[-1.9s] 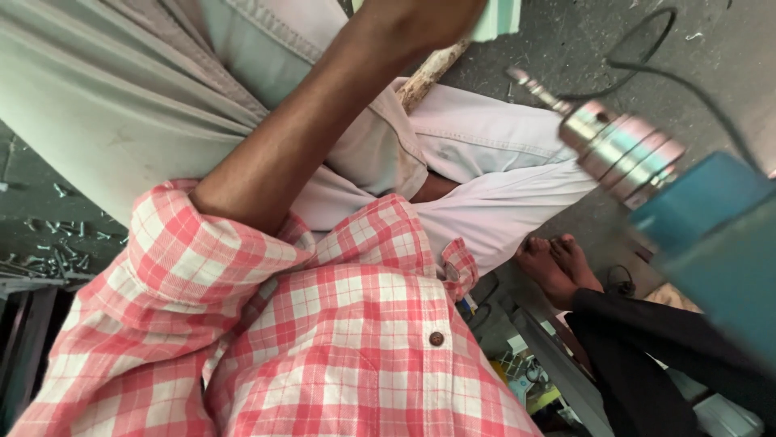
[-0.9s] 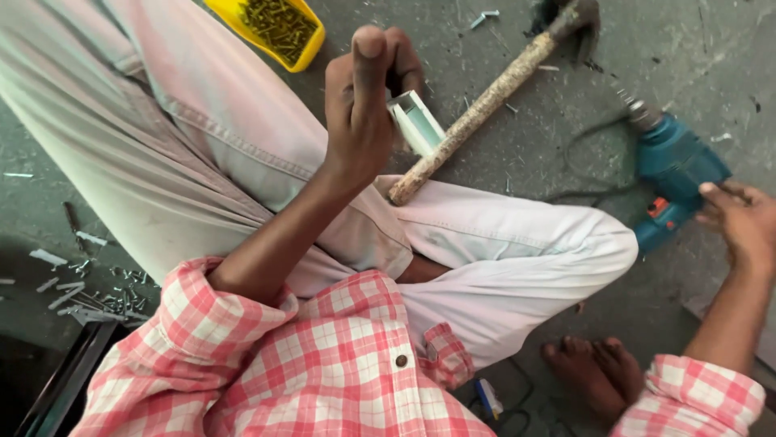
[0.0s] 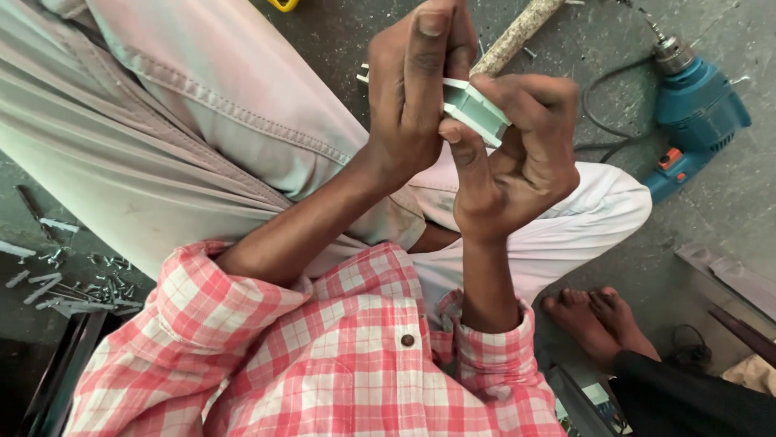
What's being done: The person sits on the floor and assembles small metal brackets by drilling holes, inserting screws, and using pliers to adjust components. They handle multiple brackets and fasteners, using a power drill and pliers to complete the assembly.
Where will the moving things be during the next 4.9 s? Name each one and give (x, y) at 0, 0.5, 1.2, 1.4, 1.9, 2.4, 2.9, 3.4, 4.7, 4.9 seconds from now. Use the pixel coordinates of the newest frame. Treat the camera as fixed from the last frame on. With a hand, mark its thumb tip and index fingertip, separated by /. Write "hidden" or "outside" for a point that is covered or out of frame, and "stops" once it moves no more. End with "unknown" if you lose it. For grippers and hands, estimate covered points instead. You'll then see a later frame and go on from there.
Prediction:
white metal channel bracket: (467, 109) (473, 117) (479, 117) (475, 118) (476, 117) (479, 116) (480, 118) (488, 118) (470, 103) (502, 57)
left hand: (426, 17)/(452, 71) (440, 27)/(457, 79) (446, 21)/(457, 85) (455, 27)/(463, 85) (457, 29)/(467, 86) (468, 26)/(467, 85) (469, 25)/(470, 85) (459, 15)/(465, 78) outside/(466, 16) outside/(474, 1)
right hand: (447, 126)/(489, 83) (447, 127)/(486, 89) (481, 143)/(497, 98) (494, 128)/(502, 102) (502, 121)/(517, 104) (499, 119)/(519, 98) (501, 122)/(517, 98) (465, 143)/(522, 94) (433, 99)/(475, 64) (461, 84)/(475, 53)

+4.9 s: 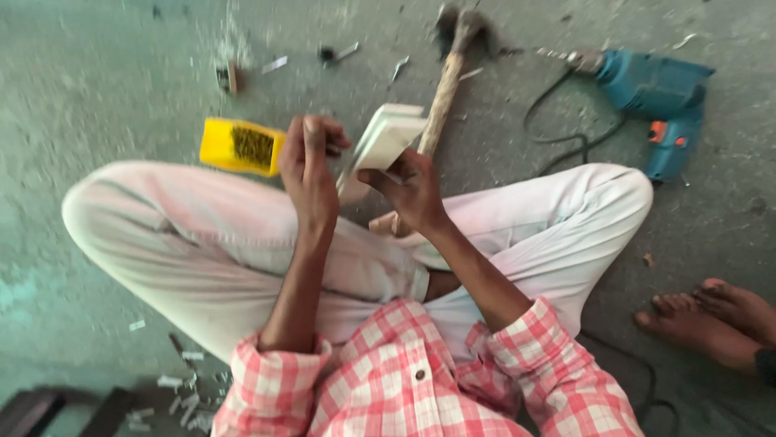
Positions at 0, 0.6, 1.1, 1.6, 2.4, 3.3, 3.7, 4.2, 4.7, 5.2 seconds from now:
white metal channel bracket: (381, 146) (399, 182) (386, 174) (408, 175) (406, 172) (402, 177) (395, 175) (374, 168) (417, 231) (414, 204)
left hand: (311, 123)/(334, 135) (356, 139)/(353, 95) (303, 120)/(315, 109) (324, 130)/(324, 108) (328, 138)/(323, 103) (332, 150)/(336, 131) (323, 142)/(328, 124) (312, 148)/(316, 127) (420, 270)/(419, 235) (427, 224)/(430, 190)
right hand: (363, 173)/(364, 153) (424, 167)/(351, 197) (434, 206)/(385, 164) (445, 212)/(411, 188) (442, 211)/(412, 192) (440, 215)/(412, 192) (434, 214)/(405, 191) (422, 212)/(399, 181) (405, 199)/(386, 175) (385, 194)/(379, 175)

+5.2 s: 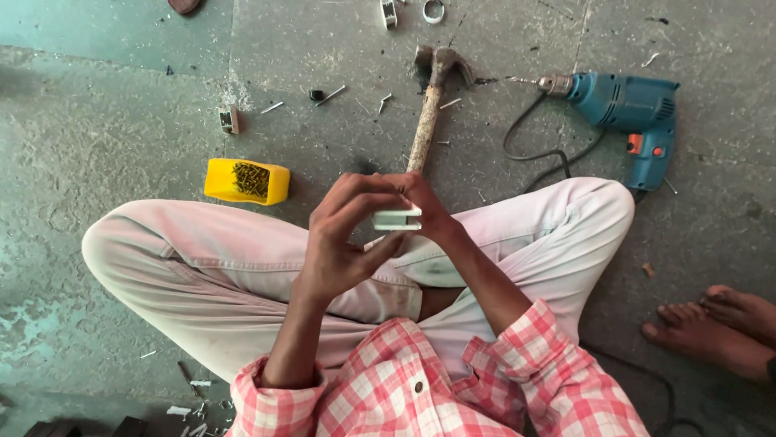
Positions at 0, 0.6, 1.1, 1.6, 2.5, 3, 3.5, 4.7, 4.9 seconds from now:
white metal channel bracket: (398, 220) (380, 217) (360, 178) (364, 182) (386, 200) (388, 196) (387, 196) (395, 200) (398, 196)
left hand: (403, 235)/(399, 204) (402, 222)/(397, 198) (309, 183)/(307, 157) (322, 195)/(319, 167) (394, 211)/(397, 184) (397, 210)/(399, 176) (394, 208)/(394, 175) (412, 207)/(407, 177) (415, 207)/(411, 178)
right hand: (375, 214)/(370, 197) (377, 195)/(371, 182) (392, 191)/(389, 161) (394, 187)/(390, 160) (381, 195)/(377, 169) (386, 190)/(376, 168) (382, 193)/(374, 170) (377, 204)/(371, 182) (388, 204)/(381, 182)

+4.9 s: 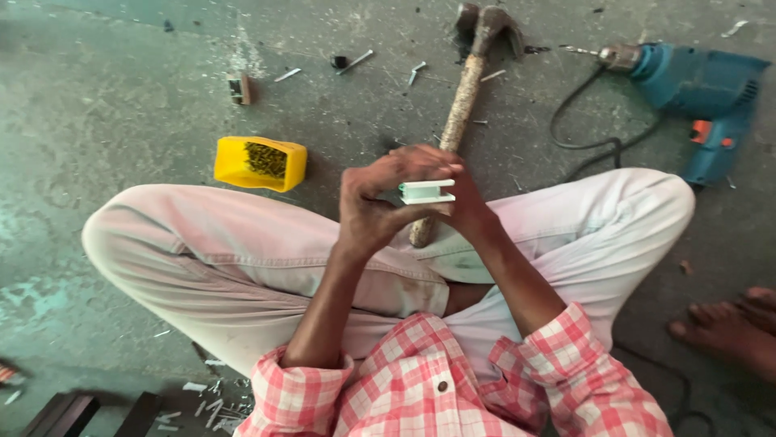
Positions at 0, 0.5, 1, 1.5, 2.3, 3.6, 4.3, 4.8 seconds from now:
white metal channel bracket: (427, 192) (430, 192) (428, 183) (437, 131) (472, 94) (430, 157) (444, 138) (443, 136)
left hand: (446, 204)/(443, 171) (452, 203)/(450, 166) (447, 201)/(441, 165) (498, 129)/(490, 78) (566, 101)/(567, 44) (461, 170)/(466, 135) (461, 154)/(463, 116) (460, 151)/(463, 113)
right hand: (410, 189)/(402, 164) (491, 124)/(495, 105) (503, 94)/(505, 97) (414, 111)/(423, 111) (269, 338)/(268, 335) (214, 344)/(205, 328) outside (622, 6)/outside

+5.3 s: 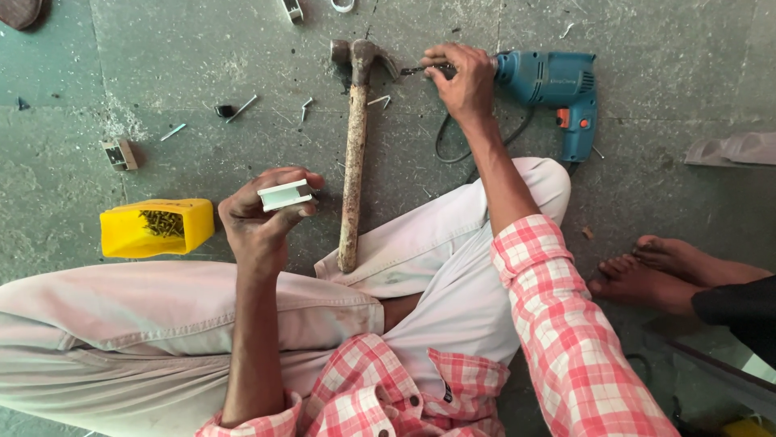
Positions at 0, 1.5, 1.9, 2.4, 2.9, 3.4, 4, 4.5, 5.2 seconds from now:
blue corded power drill: (549, 80) (556, 83) (558, 78) (633, 92) (547, 265) (661, 246) (743, 223) (761, 220) (775, 210)
white metal channel bracket: (285, 195) (289, 192) (279, 189) (278, 185) (277, 178) (297, 209) (269, 199) stops
small silver screw: (423, 67) (443, 68) (435, 53) outside (425, 215) (466, 159) (433, 175) (451, 170) (457, 179)
left hand: (305, 206)/(298, 175) (292, 205)/(293, 175) (278, 203)/(277, 183) (287, 194)/(286, 178) (287, 188)/(289, 167) (309, 224)/(308, 196) (288, 216)/(284, 184) stops
right hand: (425, 67)/(430, 51) (594, 67)/(581, 68) (581, 76)/(557, 82) (660, 126)/(630, 109) (624, 257)/(607, 249) (581, 280)/(590, 252) (553, 270)/(555, 264) (562, 269)/(567, 269) (588, 222)/(575, 235)

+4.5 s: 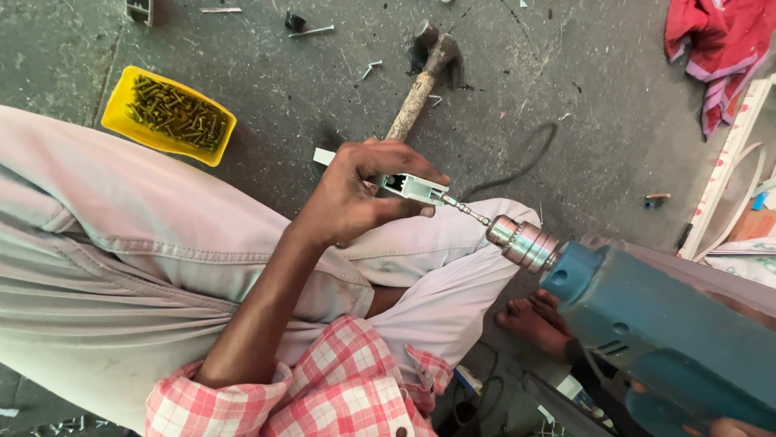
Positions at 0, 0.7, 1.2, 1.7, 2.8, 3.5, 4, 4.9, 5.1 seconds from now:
blue corded power drill: (661, 334) (673, 331) (681, 327) (690, 327) (708, 311) (708, 287) (707, 273) stops
white metal channel bracket: (406, 186) (405, 189) (404, 189) (403, 190) (389, 187) (383, 181) (383, 182) (378, 184) (377, 185)
small silver screw: (439, 195) (440, 205) (450, 202) (452, 203) (463, 212) (466, 190) stops
left hand: (426, 216)/(443, 183) (426, 217)/(441, 186) (424, 217)/(439, 187) (424, 219)/(438, 187) (434, 209)/(424, 189) (436, 207)/(414, 178) (435, 206)/(415, 178) (430, 209)/(409, 182) (430, 210)/(407, 183)
right hand: (502, 317)/(505, 318) (535, 288)/(521, 293) (535, 290)/(520, 296) (536, 294)/(522, 298) (531, 290)/(525, 298) (533, 302)/(525, 292) (532, 294)/(525, 292) stops

